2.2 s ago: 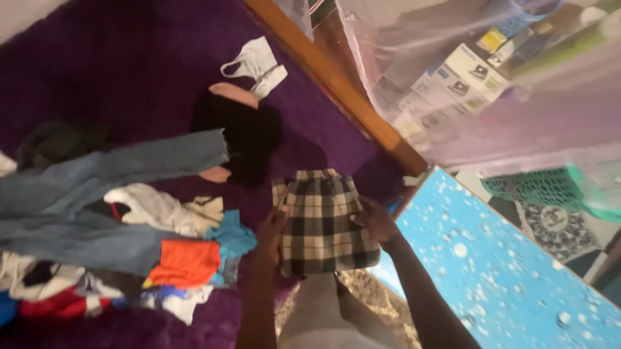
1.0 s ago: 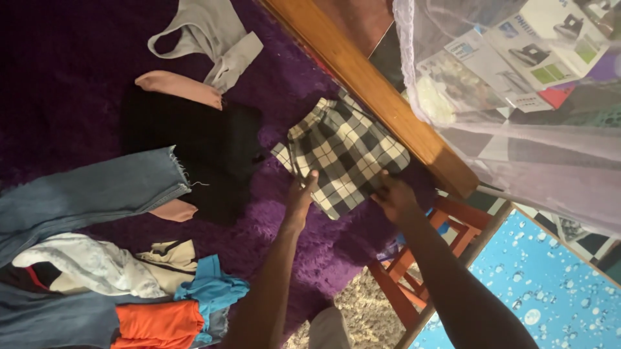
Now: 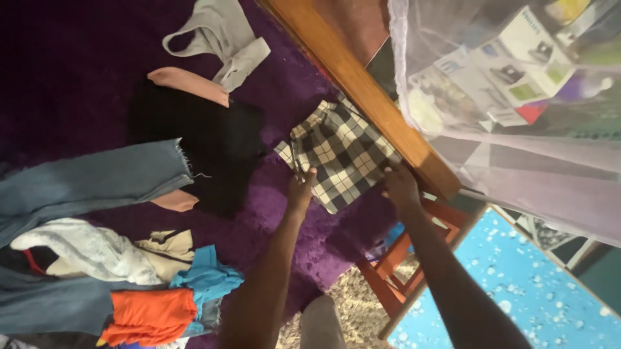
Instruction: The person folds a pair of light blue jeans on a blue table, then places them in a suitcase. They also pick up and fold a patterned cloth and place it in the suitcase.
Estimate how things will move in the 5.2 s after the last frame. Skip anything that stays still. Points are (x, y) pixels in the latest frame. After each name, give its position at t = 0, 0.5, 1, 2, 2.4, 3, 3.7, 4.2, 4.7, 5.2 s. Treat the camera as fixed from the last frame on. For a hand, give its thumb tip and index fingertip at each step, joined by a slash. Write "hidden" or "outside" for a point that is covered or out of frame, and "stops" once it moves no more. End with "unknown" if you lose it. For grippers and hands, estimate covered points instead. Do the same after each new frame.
light blue jeans: (63, 199) (63, 199) (63, 199) (63, 199) (90, 187) (98, 188) (216, 207) (246, 245) (318, 274) outside
left hand: (314, 170)/(312, 178) (242, 308)/(262, 281) outside (108, 316)/(114, 303) (79, 300)/(74, 295) (68, 319)/(65, 312) outside/(172, 337) outside outside outside
right hand: (389, 172)/(387, 163) (403, 253)/(364, 237) (352, 323)/(319, 318) (195, 317)/(175, 318) (187, 313)/(176, 310) (136, 346)/outside outside/(165, 347) outside outside outside

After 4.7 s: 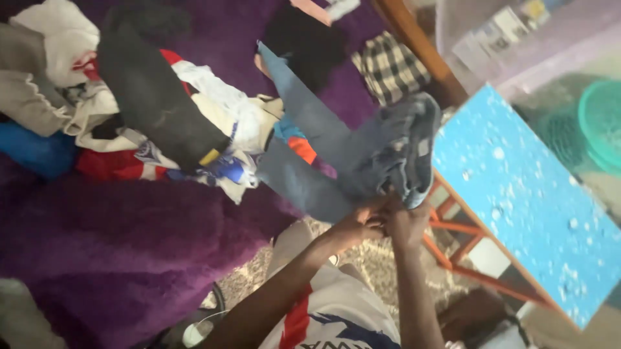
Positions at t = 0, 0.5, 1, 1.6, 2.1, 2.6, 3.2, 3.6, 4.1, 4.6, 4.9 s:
light blue jeans: (354, 160) (556, 334) outside outside outside outside outside outside outside outside outside
left hand: (382, 232)/(394, 205) (446, 259)/(446, 244) (568, 319)/(575, 279) outside/(592, 339) outside/(588, 334) outside/(606, 345) (532, 326)/(551, 340) (543, 305)/(549, 313) outside (551, 315)/(533, 292) (579, 306)/(549, 280)
right hand: (395, 187)/(396, 183) (536, 311)/(549, 303) outside outside outside outside outside outside outside outside outside

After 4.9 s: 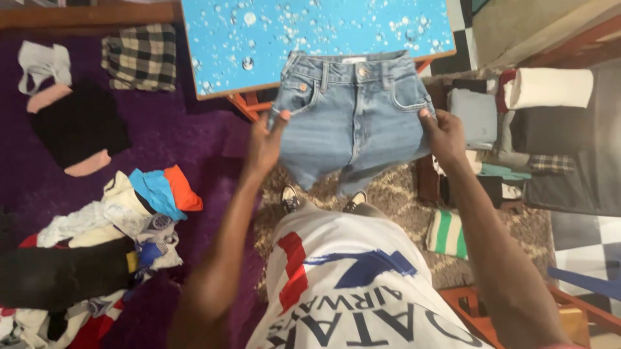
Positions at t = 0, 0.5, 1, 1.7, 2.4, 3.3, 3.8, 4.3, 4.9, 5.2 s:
light blue jeans: (352, 124) (362, 130) (343, 157) (387, 163) (425, 127) (346, 35) (352, 21) (359, 29) (359, 34) (351, 38)
left hand: (284, 118)/(284, 121) (333, 147)/(320, 123) (337, 170)/(334, 140) (308, 197)/(303, 177) (281, 167)/(271, 164) (171, 59)/(164, 60) (224, 20)/(216, 23) (266, 16)/(259, 12) (339, 27)/(326, 5) (342, 33)/(327, 15)
right hand: (421, 115)/(420, 127) (405, 126)/(430, 101) (369, 137)/(366, 123) (428, 146)/(428, 122) (545, 95)/(556, 68) outside outside outside (389, 28)/(400, 5) (389, 23)/(399, 1)

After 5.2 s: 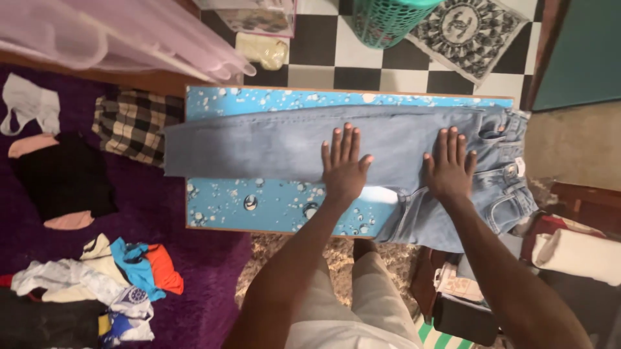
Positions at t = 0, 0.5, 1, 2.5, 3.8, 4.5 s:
light blue jeans: (378, 153) (376, 146) (368, 138) (403, 156) (422, 136) (429, 122)
left hand: (369, 157)/(355, 130) (283, 130)/(266, 112) (231, 102)/(207, 90) (421, 154)/(410, 126) (415, 222)/(406, 230) (417, 210)/(410, 206)
right hand: (427, 156)/(446, 131) (402, 152)/(414, 129) (400, 157)/(415, 134) (467, 135)/(487, 110) (483, 242)/(470, 240) (480, 214)/(480, 224)

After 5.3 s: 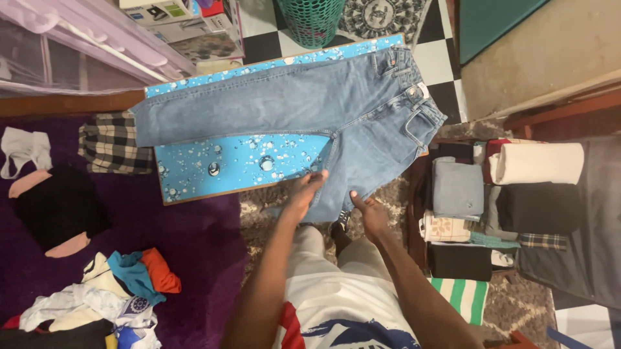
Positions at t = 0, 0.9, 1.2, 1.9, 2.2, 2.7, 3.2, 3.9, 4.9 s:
light blue jeans: (325, 111) (318, 129) (312, 129) (305, 139) (310, 140) (304, 132) (316, 132) (312, 144) (273, 157)
left hand: (325, 177)/(325, 177) (286, 240)/(291, 224) (259, 248)/(260, 242) (281, 239)/(278, 237) (211, 220)/(207, 224) (175, 187)/(164, 181) (255, 210)/(271, 217) (180, 234)/(186, 224) (131, 169)/(141, 167)
right hand: (353, 194)/(347, 200) (352, 212)/(351, 206) (359, 209)/(354, 204) (365, 205)/(356, 199) (341, 213)/(338, 211) (317, 212)/(313, 212) (367, 196)/(361, 199) (409, 179)/(410, 178) (401, 144)/(400, 147)

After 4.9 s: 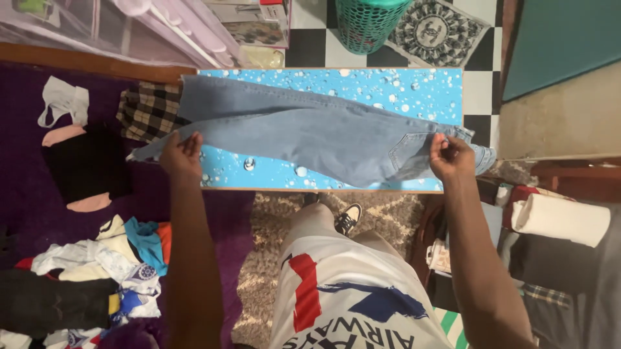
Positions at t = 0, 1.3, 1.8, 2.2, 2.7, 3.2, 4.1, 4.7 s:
light blue jeans: (320, 136) (358, 114) (348, 114) (350, 117) (367, 104) (362, 111) (339, 111) (345, 104)
left hand: (174, 133)/(182, 132) (338, 90)/(335, 86) (327, 85)/(325, 80) (313, 97)/(303, 90) (333, 89)/(328, 78) (415, 103)/(409, 80) (365, 106)/(353, 89) (264, 108)/(252, 94)
right hand: (450, 135)/(449, 139) (458, 97)/(463, 86) (443, 100)/(444, 95) (442, 94)/(445, 89) (441, 72)/(449, 47) (417, 98)/(416, 77) (371, 109)/(371, 90) (371, 102)/(374, 82)

